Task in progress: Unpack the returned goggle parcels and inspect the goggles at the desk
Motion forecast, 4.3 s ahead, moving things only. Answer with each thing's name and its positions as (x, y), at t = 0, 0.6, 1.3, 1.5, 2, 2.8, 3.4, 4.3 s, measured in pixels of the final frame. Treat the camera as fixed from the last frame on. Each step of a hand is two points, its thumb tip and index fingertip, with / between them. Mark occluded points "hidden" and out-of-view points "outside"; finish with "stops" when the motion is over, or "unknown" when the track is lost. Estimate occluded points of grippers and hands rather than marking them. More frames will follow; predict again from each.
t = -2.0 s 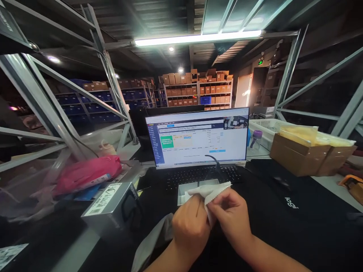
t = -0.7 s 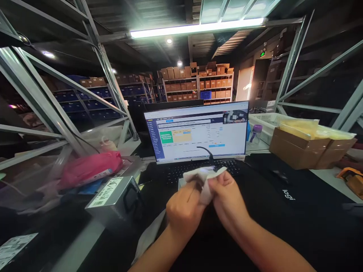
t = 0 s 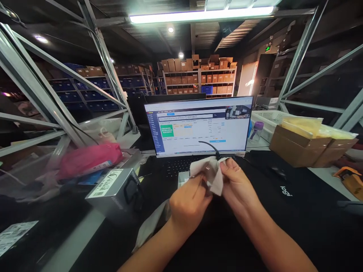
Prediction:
clear goggles with black arms: (211, 171) (211, 168) (211, 170) (211, 172) (205, 181) (206, 167) (204, 167) (214, 164)
light gray cleaning cloth: (210, 173) (211, 177) (212, 176) (214, 171) (231, 172) (214, 171) (213, 178) (225, 178)
left hand: (207, 186)/(206, 183) (204, 185)/(205, 189) (204, 183)/(205, 187) (200, 179)/(204, 180) (191, 186)/(191, 191) (208, 190)/(212, 187) (210, 190)/(212, 196) (210, 197)/(210, 205)
right hand: (218, 166)/(230, 175) (212, 172)/(227, 177) (211, 171)/(225, 177) (219, 163)/(233, 168) (234, 178)/(248, 180) (219, 172)/(234, 176) (211, 183)/(227, 182) (225, 160)/(225, 161)

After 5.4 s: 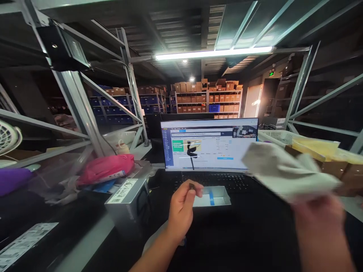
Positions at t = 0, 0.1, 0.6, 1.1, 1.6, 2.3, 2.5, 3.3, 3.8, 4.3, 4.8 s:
clear goggles with black arms: (194, 168) (193, 169) (207, 173) (215, 178) (223, 181) (223, 182) (218, 183) (219, 178) (213, 180) (214, 179) (206, 180)
light gray cleaning cloth: (288, 174) (277, 177) (233, 192) (214, 203) (225, 201) (226, 202) (212, 206) (224, 199) (212, 207) (213, 205) (236, 202)
left hand: (193, 188)/(202, 189) (195, 187)/(204, 189) (205, 194)/(214, 198) (222, 203)/(229, 206) (221, 207)/(222, 216) (221, 206)/(217, 220) (222, 204)/(216, 215) (222, 204)/(217, 216) (217, 202)/(211, 211) (216, 205)/(211, 216) (199, 189)/(207, 204)

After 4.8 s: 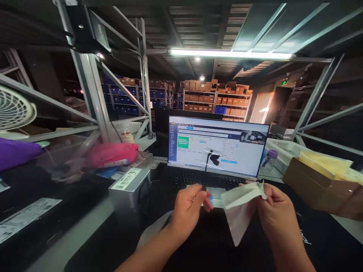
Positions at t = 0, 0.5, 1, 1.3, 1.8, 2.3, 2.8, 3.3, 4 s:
clear goggles with black arms: (212, 180) (219, 181) (232, 190) (227, 186) (220, 179) (213, 189) (220, 188) (221, 194) (215, 188)
light gray cleaning cloth: (240, 207) (234, 218) (236, 217) (227, 215) (226, 201) (219, 212) (244, 210) (242, 204) (217, 206)
left hand: (206, 189)/(211, 205) (215, 206)/(215, 220) (226, 218)/(216, 225) (222, 214)/(221, 220) (215, 197)/(207, 172) (203, 197)/(204, 177) (211, 201)/(212, 181) (215, 202)/(214, 182) (209, 200)/(211, 179)
right hand: (247, 194)/(265, 207) (231, 193)/(235, 203) (245, 194)/(258, 209) (231, 204)/(249, 217) (227, 199)/(245, 216) (229, 206)/(239, 218) (244, 193)/(262, 208) (245, 187)/(255, 199) (217, 212)/(234, 211)

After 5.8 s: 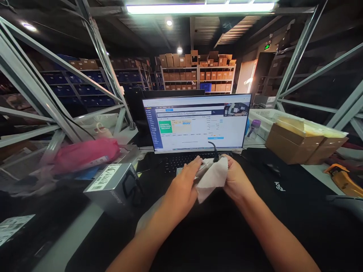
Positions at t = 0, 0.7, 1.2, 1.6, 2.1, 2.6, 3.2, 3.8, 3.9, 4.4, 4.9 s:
clear goggles with black arms: (208, 166) (204, 172) (207, 179) (205, 182) (202, 183) (200, 188) (204, 195) (205, 193) (203, 194) (204, 192) (200, 194)
light gray cleaning cloth: (212, 178) (230, 169) (243, 163) (216, 183) (214, 187) (207, 196) (218, 208) (222, 209) (214, 206) (224, 206) (203, 205)
left hand: (190, 185)/(202, 160) (190, 178)/(199, 162) (189, 179)/(200, 164) (193, 183)/(203, 168) (190, 182)/(198, 171) (192, 185)/(200, 176) (195, 191)/(203, 183) (195, 191)/(204, 183) (197, 190)/(205, 184) (191, 189)/(202, 182) (194, 190)/(203, 184)

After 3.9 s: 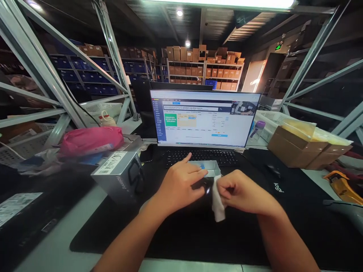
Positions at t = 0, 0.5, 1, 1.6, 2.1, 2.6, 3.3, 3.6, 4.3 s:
clear goggles with black arms: (208, 186) (209, 184) (204, 186) (208, 183) (208, 180) (208, 183) (213, 182) (204, 167) (203, 165)
light gray cleaning cloth: (218, 198) (227, 198) (207, 196) (218, 195) (225, 190) (214, 194) (239, 175) (251, 156) (205, 169)
left hand: (201, 182)/(210, 177) (196, 180)/(207, 174) (199, 181)/(208, 177) (200, 181)/(208, 175) (194, 178)/(205, 171) (198, 181)/(208, 174) (192, 176)/(203, 169) (186, 165)/(192, 156) (195, 168)/(194, 156)
right hand: (223, 198)/(233, 198) (232, 197)/(245, 192) (214, 193)/(220, 195) (225, 195)/(231, 196) (230, 193)/(239, 190) (219, 195)/(224, 191) (239, 172)/(249, 168) (251, 146)/(257, 135) (203, 179)/(215, 181)

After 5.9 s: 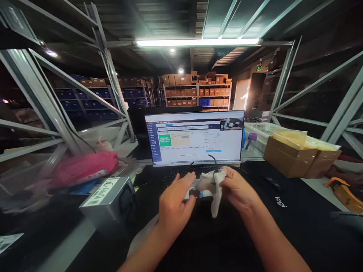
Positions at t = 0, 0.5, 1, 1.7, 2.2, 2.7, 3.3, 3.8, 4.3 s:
clear goggles with black arms: (203, 183) (198, 190) (197, 202) (196, 205) (199, 198) (202, 181) (205, 177) (210, 183) (198, 176)
light gray cleaning cloth: (212, 187) (214, 206) (206, 219) (212, 219) (208, 209) (205, 197) (206, 196) (220, 188) (196, 195)
left hand: (189, 191)/(197, 176) (185, 194)/(196, 182) (191, 198)/(198, 192) (189, 197)/(197, 191) (192, 196)/(200, 181) (198, 204)/(197, 181) (195, 206)/(203, 192) (195, 209)/(209, 197) (197, 203)/(199, 179)
right hand: (219, 178)/(233, 178) (218, 195)/(228, 199) (210, 207)/(218, 210) (216, 211)/(227, 209) (217, 198)/(226, 202) (209, 196)/(222, 199) (210, 191)/(227, 196) (225, 177)/(239, 185) (196, 201)/(208, 220)

